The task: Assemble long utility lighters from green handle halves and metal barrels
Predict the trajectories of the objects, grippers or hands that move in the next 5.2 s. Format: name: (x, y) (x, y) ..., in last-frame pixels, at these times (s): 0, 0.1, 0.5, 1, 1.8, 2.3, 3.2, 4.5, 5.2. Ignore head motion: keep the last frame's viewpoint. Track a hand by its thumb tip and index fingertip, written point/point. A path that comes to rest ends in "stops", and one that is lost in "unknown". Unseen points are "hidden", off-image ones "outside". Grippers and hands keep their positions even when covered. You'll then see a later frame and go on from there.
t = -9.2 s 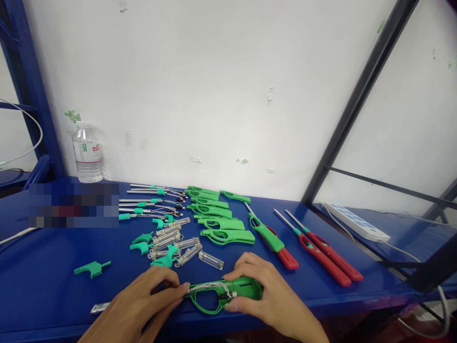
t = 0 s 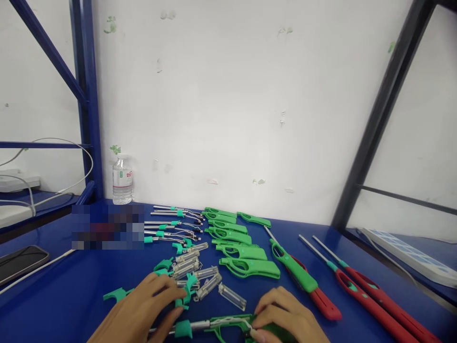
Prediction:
teal plastic trigger: (182, 301) (181, 303) (179, 302) (174, 295) (230, 337) (232, 334) (240, 340) stops
green handle half with metal barrel: hidden (240, 330) (237, 328) (235, 334) (239, 342) (241, 342) outside stops
left hand: (182, 298)/(186, 292) (180, 297)/(186, 298) (170, 291)/(177, 298) (168, 287)/(174, 288) (199, 332)/(226, 322) (209, 326)/(228, 327) (211, 330)/(236, 328) (215, 319)/(240, 328) (210, 322)/(242, 332)

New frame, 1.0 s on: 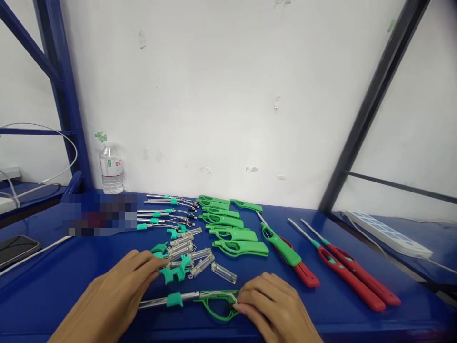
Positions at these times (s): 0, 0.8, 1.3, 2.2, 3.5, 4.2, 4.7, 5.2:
teal plastic trigger: (168, 274) (221, 306) (223, 303) (229, 307) stops
green handle half with metal barrel: (224, 303) (228, 309) (230, 309) (233, 311) stops
left hand: (161, 267)/(168, 268) (192, 304)/(218, 294) (201, 298)/(219, 297) (203, 301)/(226, 298) (206, 292)/(229, 297) (202, 295)/(231, 300) (201, 301)/(232, 302) (191, 290)/(208, 281)
right hand: (241, 302)/(238, 308) (242, 300)/(240, 306) (240, 301)/(240, 308) (242, 308)/(241, 317) (240, 307)/(240, 317) (243, 311)/(241, 317) (240, 312)/(243, 323) (241, 312)/(245, 326)

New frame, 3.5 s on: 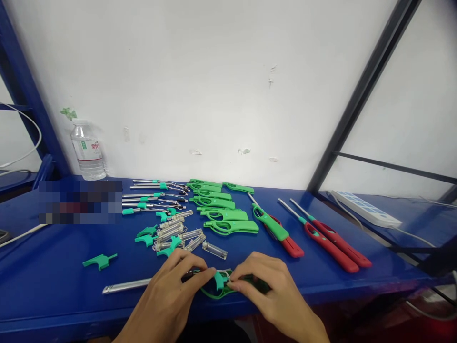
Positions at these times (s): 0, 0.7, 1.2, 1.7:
left hand: (195, 270)/(218, 273) (190, 273)/(220, 275) (190, 278)/(221, 277) (179, 269)/(196, 260)

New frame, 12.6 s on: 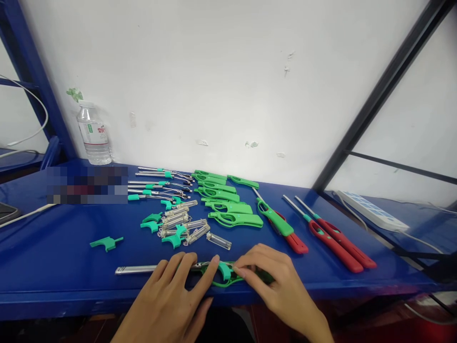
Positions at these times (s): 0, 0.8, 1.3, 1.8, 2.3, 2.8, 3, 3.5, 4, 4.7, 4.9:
left hand: (191, 289)/(218, 260) (192, 289)/(219, 259) (195, 288)/(220, 259) (195, 290)/(220, 259) (195, 290)/(220, 260) (196, 292)/(220, 260) (196, 290)/(220, 260) (194, 291)/(220, 260) (195, 290)/(220, 260) (191, 292)/(225, 266) (189, 291)/(225, 266)
right hand: (237, 267)/(233, 275) (237, 267)/(233, 276) (236, 267)/(233, 275) (237, 268)/(234, 276) (237, 268)/(234, 277) (237, 267)/(233, 276) (237, 268)/(234, 277) (237, 267)/(233, 276) (238, 266)/(234, 276) (244, 260)/(232, 258) (250, 253)/(238, 248)

